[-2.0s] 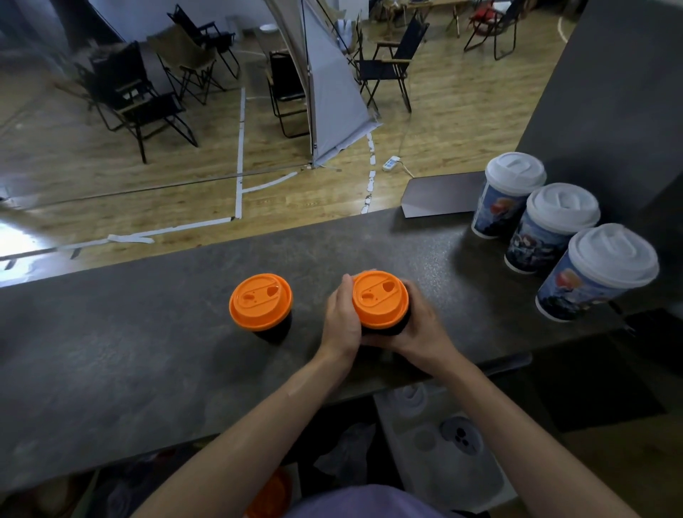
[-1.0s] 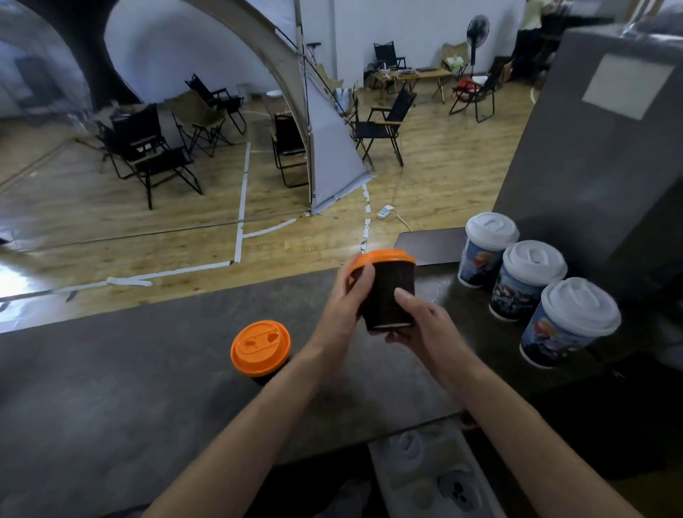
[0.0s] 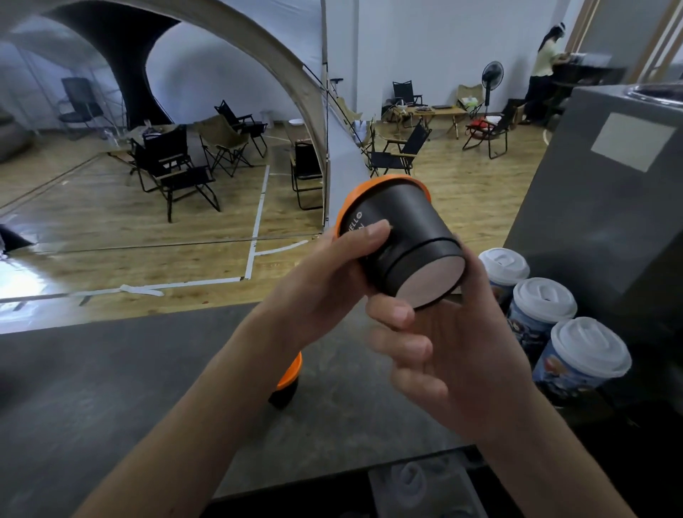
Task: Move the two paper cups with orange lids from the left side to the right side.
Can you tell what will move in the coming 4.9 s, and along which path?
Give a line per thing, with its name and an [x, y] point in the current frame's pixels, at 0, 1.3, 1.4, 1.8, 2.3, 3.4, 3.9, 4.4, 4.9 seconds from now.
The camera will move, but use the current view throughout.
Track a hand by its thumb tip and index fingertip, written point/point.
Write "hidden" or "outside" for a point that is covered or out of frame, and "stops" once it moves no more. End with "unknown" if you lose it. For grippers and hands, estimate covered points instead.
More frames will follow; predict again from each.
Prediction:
black paper cup with orange lid: [400, 241] [394, 226] [398, 220] [385, 209] [347, 209] [339, 222] [354, 273] [386, 321] [382, 349]
left hand: [398, 234]/[412, 241] [383, 203]/[394, 180] [380, 206]/[392, 169] [366, 227]/[378, 149] [342, 224]/[351, 158] [344, 212]/[342, 172] [355, 277]/[350, 226] [347, 306]/[363, 314] [331, 347]/[387, 353]
right hand: [432, 239]/[336, 274] [417, 217]/[352, 266] [414, 205]/[356, 257] [423, 192]/[336, 246] [378, 193]/[314, 234] [370, 210]/[304, 248] [382, 263]/[329, 303] [370, 329]/[403, 319] [365, 358]/[391, 331]

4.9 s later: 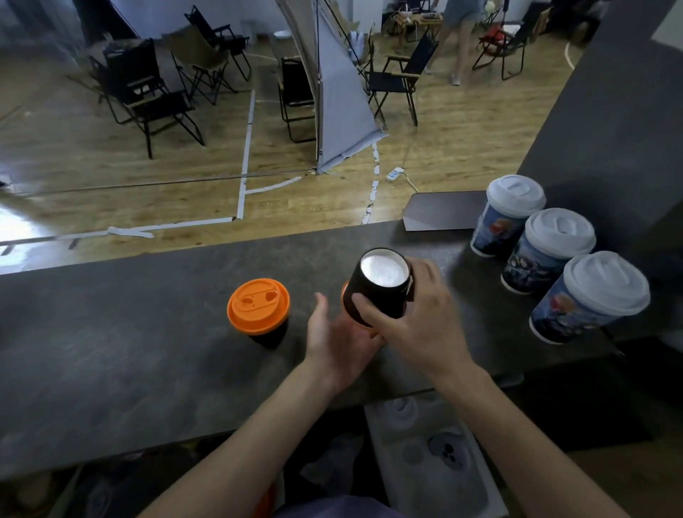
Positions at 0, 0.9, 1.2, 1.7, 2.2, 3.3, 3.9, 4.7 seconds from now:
black paper cup with orange lid: [377, 288] [395, 243] [387, 226] stops
black paper cup with orange lid: [261, 313] [261, 313] [261, 313] [261, 313] [336, 309] [344, 310] stops
left hand: [322, 287]/[382, 292] [407, 243]/[380, 215] [366, 253]/[359, 229] [309, 302]/[302, 281] [317, 287]/[323, 284] [315, 278]/[341, 292] [309, 277]/[341, 285] [308, 280]/[339, 301]
right hand: [357, 299]/[387, 269] [377, 272]/[405, 240] [367, 249]/[399, 222] [390, 267]/[406, 248] [317, 336]/[337, 289] [321, 338]/[348, 289] stops

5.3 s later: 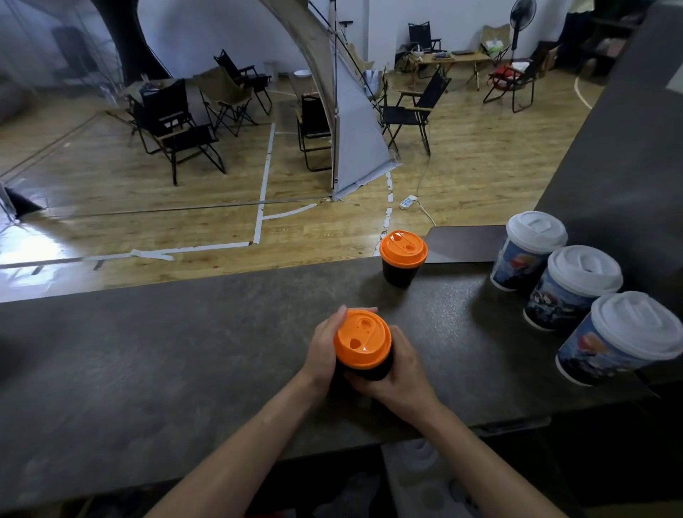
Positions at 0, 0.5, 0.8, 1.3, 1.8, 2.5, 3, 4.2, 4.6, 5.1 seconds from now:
black paper cup with orange lid: [364, 345] [364, 342] [366, 345] [368, 345] [364, 346] [365, 347] [361, 349] [363, 347] [362, 347] [383, 92]
left hand: [339, 308]/[367, 316] [338, 309]/[368, 321] [340, 307]/[371, 318] [338, 314]/[367, 323] [342, 311]/[368, 318] [343, 310]/[369, 319] [338, 311]/[366, 317] [340, 310]/[362, 308] [337, 310]/[366, 315] [340, 43]/[381, 93]
right hand: [345, 373]/[366, 329] [343, 370]/[367, 323] [344, 373]/[365, 319] [340, 374]/[366, 326] [344, 374]/[364, 327] [341, 377]/[363, 326] [341, 378]/[362, 330] [340, 377]/[362, 327] [341, 376]/[363, 328] [377, 127]/[373, 125]

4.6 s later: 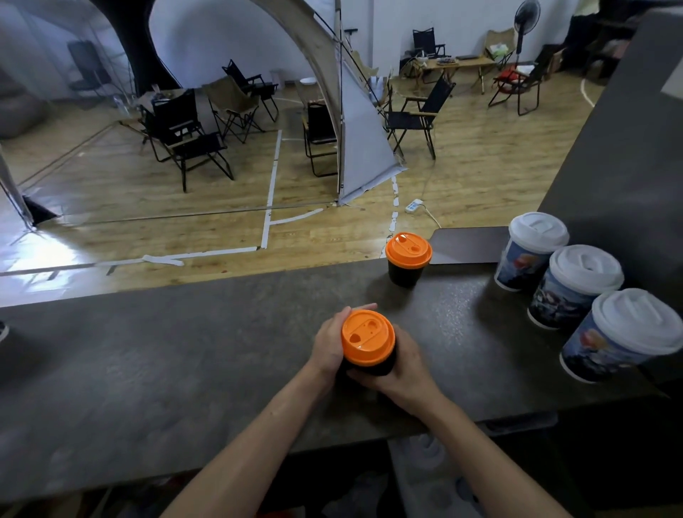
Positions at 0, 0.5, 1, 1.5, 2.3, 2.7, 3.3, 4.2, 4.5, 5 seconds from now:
black paper cup with orange lid: [369, 343] [384, 116] outside outside outside [360, 44] [364, 59] [373, 83] [354, 82] [356, 68]
left hand: [345, 310]/[372, 314] [347, 62]/[385, 103] outside outside outside outside/[367, 24] [303, 2]/[377, 46] [322, 24]/[360, 60] [294, 31]/[361, 59] [330, 5]/[352, 45]
right hand: [349, 372]/[370, 326] [381, 136]/[378, 134] outside outside outside/[349, 33] [359, 63]/[369, 95] [363, 70]/[374, 102] [368, 146]/[408, 64] [352, 137]/[396, 50] [376, 81]/[409, 72]

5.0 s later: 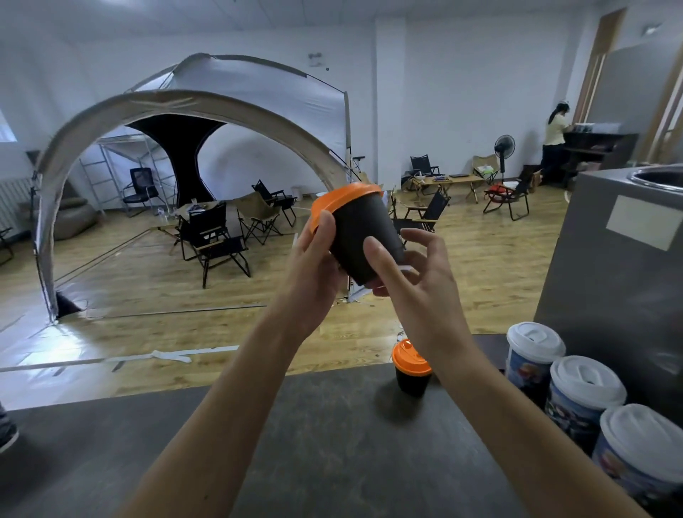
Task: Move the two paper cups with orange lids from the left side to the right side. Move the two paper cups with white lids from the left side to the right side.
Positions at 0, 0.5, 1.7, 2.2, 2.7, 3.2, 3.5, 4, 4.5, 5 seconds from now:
black paper cup with orange lid: [359, 232] [368, 235] [385, 269] [385, 416] [381, 437] [431, 409] stops
blue printed paper cup with white lid: [5, 430] [5, 430] [5, 430] [5, 430] [5, 430] [5, 430] [5, 430] [5, 430] [5, 430] outside
left hand: [341, 205]/[357, 210] [363, 229]/[358, 210] [377, 251]/[378, 245] [346, 397]/[392, 405] [340, 399]/[387, 402] [386, 398]/[399, 395] [376, 428]/[386, 423] [263, 473]/[269, 462] outside outside
right hand: [372, 248]/[397, 231] [399, 229]/[339, 276] [417, 263]/[358, 293] [367, 425]/[398, 391] [374, 452]/[399, 406] [414, 441]/[437, 399] [419, 448]/[450, 405] [312, 464]/[316, 440] outside/[14, 488] outside

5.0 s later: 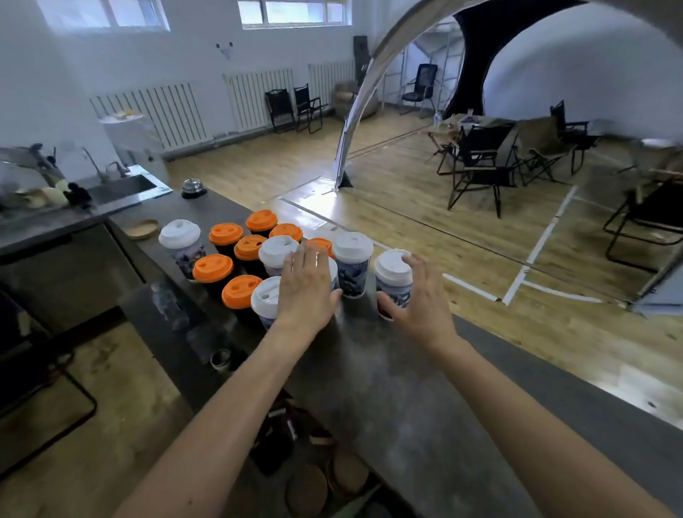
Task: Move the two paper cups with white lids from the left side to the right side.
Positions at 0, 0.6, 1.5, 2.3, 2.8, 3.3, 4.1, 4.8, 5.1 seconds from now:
blue printed paper cup with white lid: [394, 283] [401, 292] outside outside outside outside outside outside outside
blue printed paper cup with white lid: [324, 283] [336, 282] outside outside stops
left hand: [338, 287]/[319, 247] [336, 286]/[337, 256] outside outside outside outside outside outside outside
right hand: [379, 296]/[404, 260] [387, 296]/[406, 269] outside outside outside outside outside outside outside

